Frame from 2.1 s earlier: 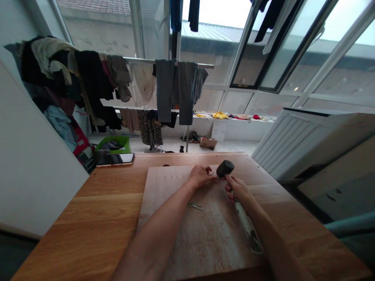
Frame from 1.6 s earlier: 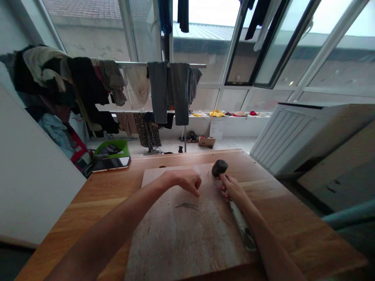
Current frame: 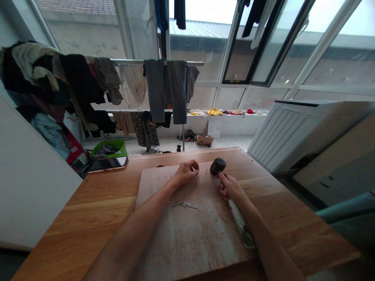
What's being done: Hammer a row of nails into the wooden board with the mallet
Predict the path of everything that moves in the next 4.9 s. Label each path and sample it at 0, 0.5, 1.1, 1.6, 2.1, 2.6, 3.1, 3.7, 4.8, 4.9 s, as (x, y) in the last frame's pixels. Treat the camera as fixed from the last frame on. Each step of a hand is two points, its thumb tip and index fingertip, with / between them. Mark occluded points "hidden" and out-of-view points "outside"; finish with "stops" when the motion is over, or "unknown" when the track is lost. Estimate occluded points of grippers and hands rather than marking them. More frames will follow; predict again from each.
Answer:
rubber mallet with black head and white handle: (232, 204) (231, 203) (219, 197) (218, 199) (219, 201) (219, 201) (218, 201) (219, 200) (215, 201) (215, 202)
left hand: (198, 171)/(198, 170) (197, 173)/(200, 168) (197, 173)/(201, 167) (198, 173)/(201, 167) (198, 173)/(201, 166) (196, 174)/(202, 168) (193, 208)/(192, 204) (194, 177)/(197, 173) (191, 173)/(193, 169) (191, 174)/(194, 167)
right hand: (217, 171)/(215, 176) (216, 171)/(215, 176) (206, 168)/(203, 170) (205, 169)/(200, 170) (206, 169)/(202, 172) (204, 170)/(201, 174) (205, 170)/(201, 173) (207, 169)/(204, 171) (203, 171)/(199, 174) (203, 171)/(198, 174)

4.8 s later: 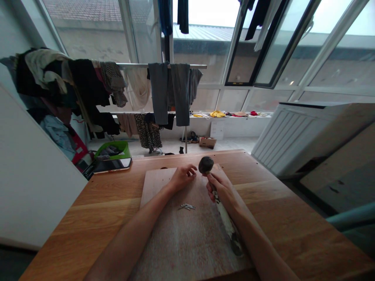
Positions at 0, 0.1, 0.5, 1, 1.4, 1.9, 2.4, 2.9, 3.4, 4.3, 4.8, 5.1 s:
rubber mallet with black head and white handle: (220, 205) (220, 205) (217, 207) (218, 206) (220, 204) (219, 204) (219, 204) (219, 204) (217, 204) (208, 207) (206, 206) (210, 207)
left hand: (195, 176)/(197, 171) (195, 176)/(198, 169) (194, 176)/(197, 169) (194, 177)/(198, 171) (190, 207)/(190, 201) (193, 193)/(196, 193) (183, 175)/(187, 179) (186, 175)/(189, 170) (188, 177)/(191, 171) (187, 177)/(190, 172) (188, 177)/(190, 173) (188, 180)/(188, 175)
right hand: (207, 173)/(204, 177) (207, 174)/(202, 176) (204, 176)/(199, 179) (205, 175)/(200, 177) (209, 172)/(205, 174) (208, 173)/(204, 174) (209, 172)/(205, 175) (208, 173)/(205, 177) (206, 172)/(203, 175) (194, 176)/(191, 180) (193, 177)/(191, 180) (199, 174)/(196, 176)

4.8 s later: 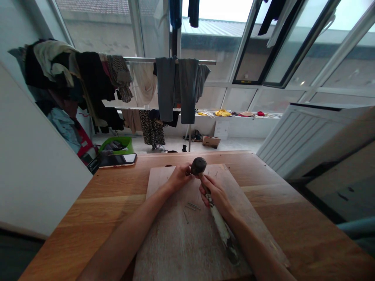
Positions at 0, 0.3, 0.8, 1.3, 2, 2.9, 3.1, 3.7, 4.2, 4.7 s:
left hand: (194, 176)/(196, 172) (194, 179)/(194, 174) (190, 209)/(189, 207) (179, 174)/(182, 175) (184, 174)/(187, 175) (186, 177)/(187, 172) stops

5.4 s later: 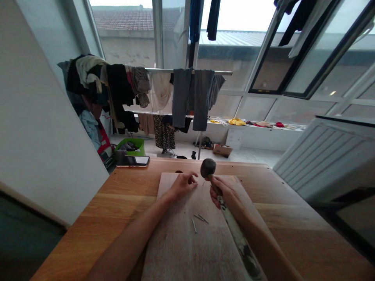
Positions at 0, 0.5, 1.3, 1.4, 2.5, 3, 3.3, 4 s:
rubber mallet with black head and white handle: (227, 214) (220, 219) (216, 222) (217, 219) (222, 217) (220, 218) (219, 219) (215, 220)
left hand: (197, 185)/(199, 178) (196, 184)/(199, 176) (197, 185)/(199, 179) (197, 184)/(198, 178) (192, 187)/(194, 185) (191, 181)/(194, 180) stops
right hand: (211, 177)/(207, 181) (204, 184)/(200, 186) (203, 184)/(200, 187) (206, 183)/(201, 186) (215, 180)/(209, 181) (212, 182)/(206, 182) (210, 183)/(204, 183) (208, 184)/(200, 185)

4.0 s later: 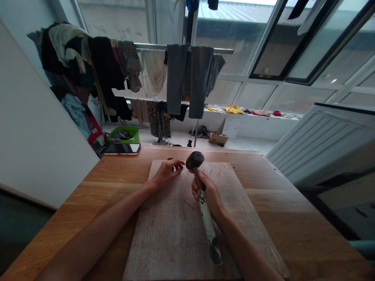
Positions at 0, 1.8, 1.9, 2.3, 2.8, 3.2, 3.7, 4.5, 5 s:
rubber mallet with black head and white handle: (204, 206) (205, 202) (206, 202) (204, 202) (202, 205) (199, 203) (196, 203) (194, 203) (198, 204)
steel nail: (189, 204) hidden hidden (180, 179) (176, 167) (177, 168) (177, 169) stops
left hand: (181, 169)/(185, 166) (184, 204)/(189, 201) unknown
right hand: (198, 171)/(191, 172) (200, 168)/(195, 169) (201, 168)/(196, 169) (200, 168)/(194, 169) (197, 170)/(192, 170) (191, 169)/(186, 170) (188, 172)/(182, 172) (184, 173)/(178, 172) (187, 173)/(181, 172)

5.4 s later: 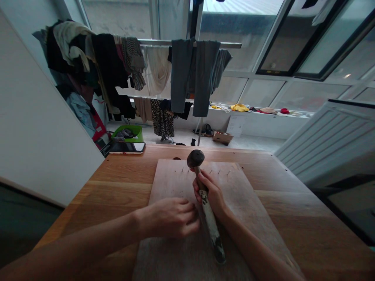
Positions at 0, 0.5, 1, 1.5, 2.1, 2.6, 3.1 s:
rubber mallet with black head and white handle: (207, 205) (206, 204) (205, 205) (198, 206) (200, 212) (217, 225) (214, 219)
steel nail: (183, 191) (175, 168) stops
left hand: (192, 219)/(194, 220) (175, 169)/(177, 169) (174, 170)/(175, 170) (174, 170)/(175, 169) (174, 172)/(175, 163) (175, 172)/(174, 162) (171, 168)/(170, 162)
right hand: (198, 174)/(192, 172) (198, 173)/(192, 173) (198, 173)/(191, 172) (185, 171)/(181, 171) (191, 176)/(187, 177) (229, 211)/(221, 206) (262, 252)/(254, 233)

